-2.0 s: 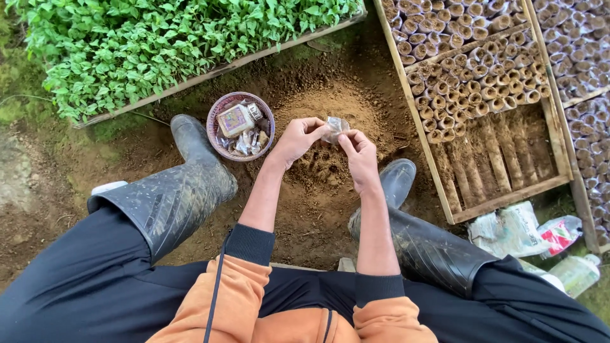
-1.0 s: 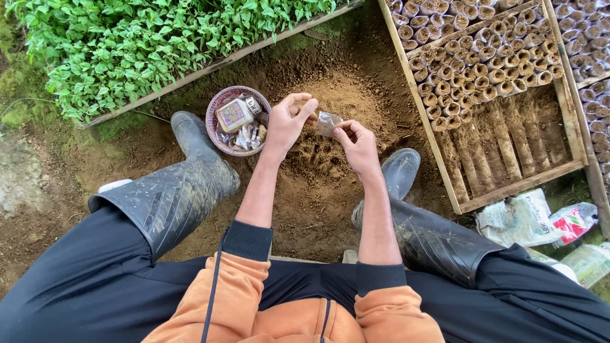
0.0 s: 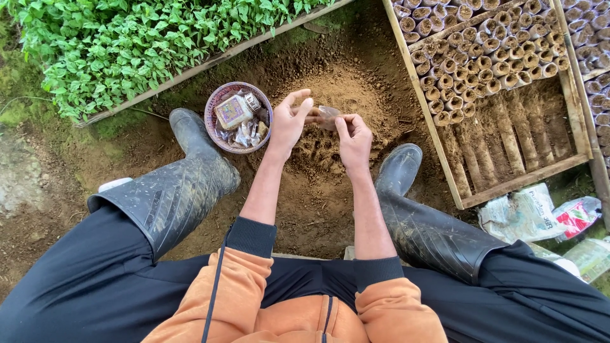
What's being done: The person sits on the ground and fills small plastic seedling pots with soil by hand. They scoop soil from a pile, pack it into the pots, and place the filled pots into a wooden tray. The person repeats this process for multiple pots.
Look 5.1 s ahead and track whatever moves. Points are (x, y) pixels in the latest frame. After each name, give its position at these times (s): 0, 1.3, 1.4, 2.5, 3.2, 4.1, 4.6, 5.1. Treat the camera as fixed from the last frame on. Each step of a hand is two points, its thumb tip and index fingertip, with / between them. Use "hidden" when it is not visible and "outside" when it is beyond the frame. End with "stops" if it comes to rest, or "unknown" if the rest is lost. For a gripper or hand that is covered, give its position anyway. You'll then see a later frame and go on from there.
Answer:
small clear plastic seedling pot: (327, 117) (287, 103) (284, 108) (315, 143) (307, 142) (304, 138) (300, 135) (310, 140)
left hand: (309, 101)/(309, 89) (307, 113)/(307, 105) (310, 120)/(305, 116) (322, 162)/(320, 155) (308, 162)/(310, 157) (306, 157)/(309, 152) (300, 147)/(306, 152) (309, 154)/(311, 155)
right hand: (337, 117)/(334, 117) (290, 166)/(287, 147) (304, 164)/(300, 150) (322, 153)/(316, 133) (324, 157)/(326, 139) (324, 147)/(322, 125) (310, 156)/(336, 131) (327, 136)/(323, 126)

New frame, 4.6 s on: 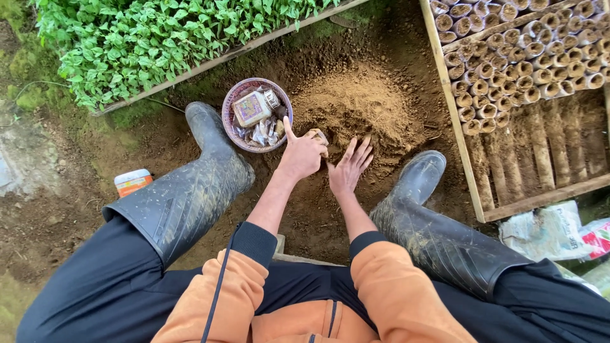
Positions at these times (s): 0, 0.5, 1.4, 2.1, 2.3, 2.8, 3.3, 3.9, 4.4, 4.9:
small clear plastic seedling pot: (317, 138) (327, 143) (327, 145) (318, 146) (320, 146) (317, 143) (311, 133) (312, 149) (321, 156) (319, 153)
left hand: (317, 151)/(322, 156) (326, 158)/(328, 159) (326, 161)/(330, 151) (320, 163)/(323, 160) (320, 163)/(325, 157) (317, 159)/(321, 160) (306, 144)/(316, 151) (310, 162)/(317, 170) (323, 173)/(324, 170) (323, 171)/(322, 167)
right hand: (326, 158)/(356, 136) (345, 139)/(341, 130) (339, 155)/(325, 130) (334, 150)/(340, 141) (329, 156)/(329, 137) (341, 156)/(331, 139) (310, 187)/(304, 176) (333, 156)/(337, 139) (330, 155)/(327, 142) (333, 160)/(321, 137)

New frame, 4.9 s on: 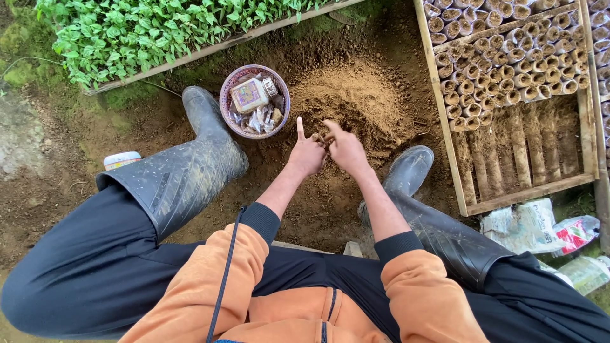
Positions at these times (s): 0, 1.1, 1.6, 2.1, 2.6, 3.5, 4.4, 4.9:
small clear plastic seedling pot: (318, 139) (314, 141) (312, 138) (323, 138) (322, 143) (312, 124) (324, 123) (328, 121)
left hand: (321, 156)/(320, 154) (319, 155)/(318, 149) (316, 153)/(314, 150) (324, 154)/(325, 148) (319, 137)/(318, 141) (309, 109)/(318, 113) (319, 106)/(329, 115) (334, 103)/(340, 115)
right hand: (333, 144)/(322, 121) (326, 151)/(311, 133) (330, 152)/(326, 144) (335, 147)/(321, 131) (337, 141)/(332, 132) (340, 151)/(354, 138) (321, 125)/(330, 109) (326, 130)/(333, 109)

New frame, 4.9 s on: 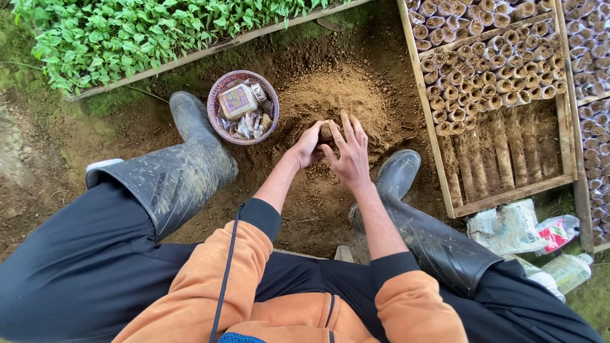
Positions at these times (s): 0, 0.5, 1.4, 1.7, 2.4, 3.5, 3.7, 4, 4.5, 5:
small clear plastic seedling pot: (325, 133) (327, 133) (327, 132) (329, 134) (330, 131) (327, 131) (325, 133) (310, 132) (304, 134) (318, 135)
left hand: (330, 116)/(336, 128) (326, 116)/(335, 126) (330, 115)/(329, 131) (333, 118)/(329, 134) (331, 112)/(329, 130) (323, 110)/(335, 123) (323, 112)/(332, 122) (311, 116)/(318, 126) (304, 120)/(311, 129) (317, 122)/(325, 128)
right hand: (323, 143)/(330, 122) (326, 153)/(322, 130) (334, 138)/(330, 130) (331, 142)/(335, 137) (328, 140)/(334, 132) (321, 142)/(322, 124) (319, 145)/(320, 127) (334, 141)/(334, 130) (326, 144)/(321, 138) (313, 143)/(328, 117)

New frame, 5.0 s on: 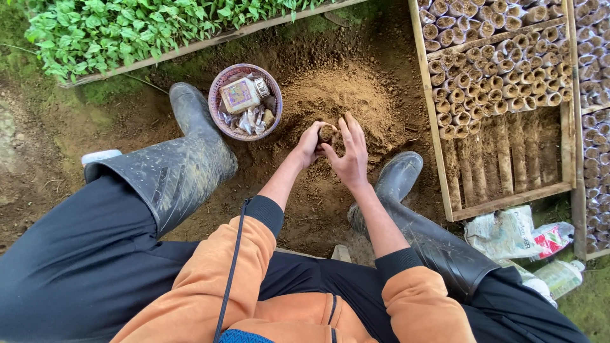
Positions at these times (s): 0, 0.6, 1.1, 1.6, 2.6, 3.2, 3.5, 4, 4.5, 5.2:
small clear plastic seedling pot: (326, 134) (324, 138) (322, 139) (321, 137) (329, 136) (354, 137) (509, 118) (501, 142) (500, 135) (487, 124)
left hand: (326, 120)/(333, 127) (323, 125)/(327, 130) (322, 127)/(329, 132) (322, 122)/(327, 129) (331, 118)/(334, 129) (341, 121)/(354, 136) (343, 155)/(331, 143) (335, 185)/(337, 143) (333, 187)/(333, 146) (329, 189)/(333, 154)
right hand: (321, 142)/(339, 117) (314, 155)/(316, 134) (315, 155)/(319, 130) (312, 157)/(318, 128) (325, 150)/(330, 118) (356, 148)/(359, 137) (493, 127)/(502, 118) (492, 137)/(502, 136) (503, 129)/(509, 126) (492, 142)/(489, 136)

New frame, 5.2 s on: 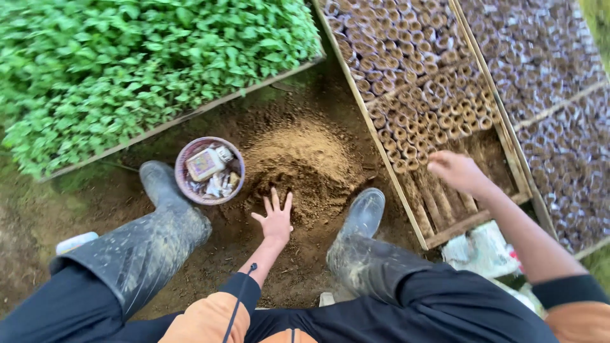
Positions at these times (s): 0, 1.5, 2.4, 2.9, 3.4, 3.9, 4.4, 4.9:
small clear plastic seedling pot: hidden (214, 170) (191, 159) (273, 159) (311, 164) (309, 162) (302, 162) (302, 158)
left hand: (292, 229)/(291, 194) (219, 194)/(215, 193) (185, 162)/(186, 146) (269, 160)/(265, 157) (302, 161)/(295, 165) (301, 166)/(302, 162) (288, 153)/(287, 143) (288, 154)/(285, 147)
right hand: (428, 168)/(426, 161) (218, 170)/(212, 161) (196, 162)/(192, 160) (288, 162)/(287, 152) (317, 163)/(315, 160) (317, 162)/(322, 146) (313, 162)/(311, 158) (315, 158)/(314, 155)

